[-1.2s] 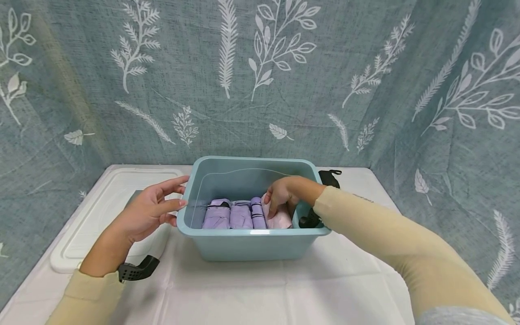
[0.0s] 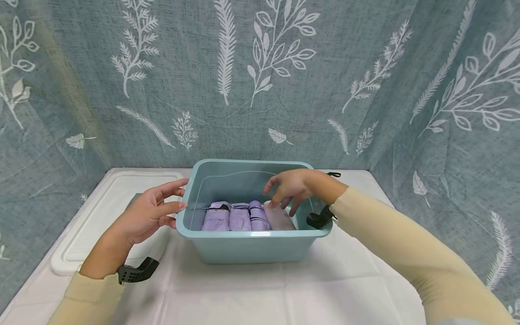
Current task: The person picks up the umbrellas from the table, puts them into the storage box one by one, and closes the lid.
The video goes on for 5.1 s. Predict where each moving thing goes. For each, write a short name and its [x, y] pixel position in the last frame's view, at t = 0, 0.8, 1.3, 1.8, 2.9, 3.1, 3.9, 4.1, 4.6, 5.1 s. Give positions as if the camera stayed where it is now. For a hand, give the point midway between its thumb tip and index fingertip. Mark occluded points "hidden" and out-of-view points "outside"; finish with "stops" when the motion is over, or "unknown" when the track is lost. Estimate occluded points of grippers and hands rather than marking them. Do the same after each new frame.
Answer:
right hand: [257, 200] [267, 182] [280, 175] [306, 167] [326, 168] [323, 171] [318, 179] [315, 181] [313, 183] [312, 184]

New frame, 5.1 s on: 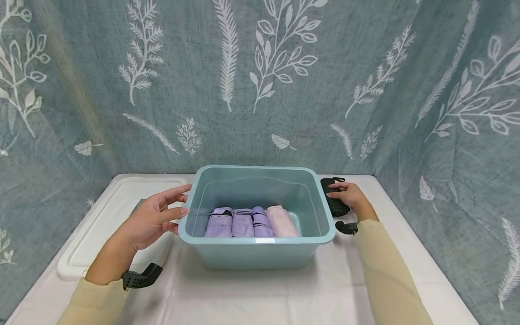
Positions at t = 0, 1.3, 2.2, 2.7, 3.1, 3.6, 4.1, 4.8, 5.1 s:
black folded umbrella: [336, 197] [335, 197] [333, 197] [333, 199] [332, 200] [333, 199] [335, 196] [337, 189] [335, 185]
right hand: [316, 189] [316, 190] [313, 189] [312, 191] [312, 194] [315, 191] [320, 188] [326, 180] [325, 176]

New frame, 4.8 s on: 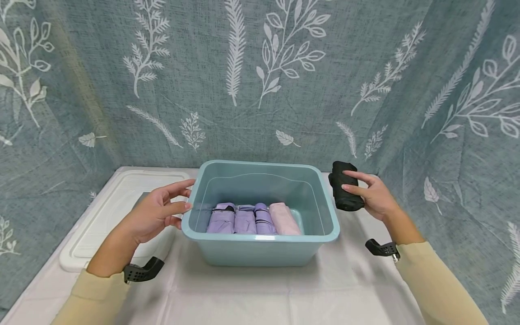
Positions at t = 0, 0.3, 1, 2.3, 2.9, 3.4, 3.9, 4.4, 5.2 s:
black folded umbrella: [346, 186] [345, 182] [332, 178] [287, 188] [279, 193] [280, 203] [290, 210] [300, 215] [306, 215]
right hand: [331, 178] [330, 174] [317, 170] [268, 177] [258, 181] [258, 194] [265, 203] [274, 209] [286, 201]

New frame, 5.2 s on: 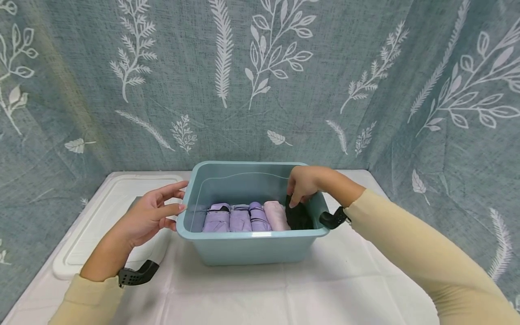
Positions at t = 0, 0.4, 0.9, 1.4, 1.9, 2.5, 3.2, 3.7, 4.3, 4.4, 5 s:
left hand: [181, 193] [181, 194] [180, 195] [177, 195] [165, 195] [139, 192] [131, 200] [127, 205] [125, 206] [124, 207] [124, 211]
right hand: [279, 200] [279, 195] [285, 192] [295, 188] [304, 201] [310, 222] [306, 232] stops

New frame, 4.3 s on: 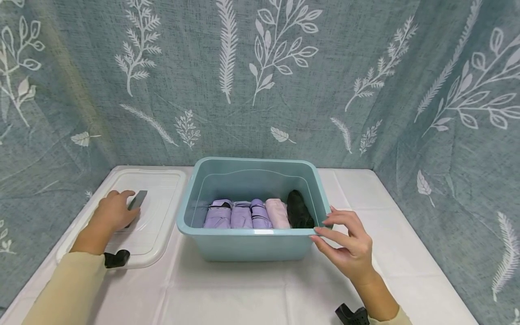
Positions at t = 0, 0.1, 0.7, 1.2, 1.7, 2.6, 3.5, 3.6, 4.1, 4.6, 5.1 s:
white box lid with gray handle: [132, 209] [132, 208] [133, 208] [134, 208] [134, 208] hidden [132, 208] [131, 207] [132, 198] [133, 193] [133, 182]

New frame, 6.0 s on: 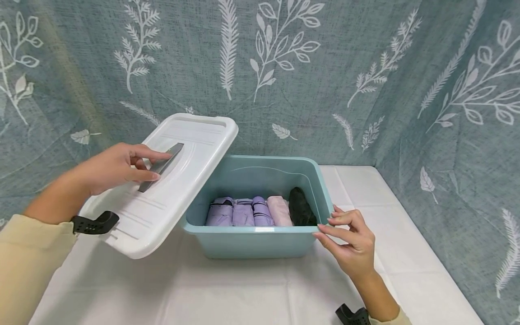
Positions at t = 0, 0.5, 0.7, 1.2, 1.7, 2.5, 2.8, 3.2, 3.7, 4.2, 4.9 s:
white box lid with gray handle: [162, 169] [202, 175] [216, 176] [240, 180] [253, 180] [260, 184] stops
left hand: [159, 167] [197, 174] [211, 176] [232, 181] [244, 183] [252, 187] [252, 188] [250, 189] [251, 190] [250, 190] [235, 182]

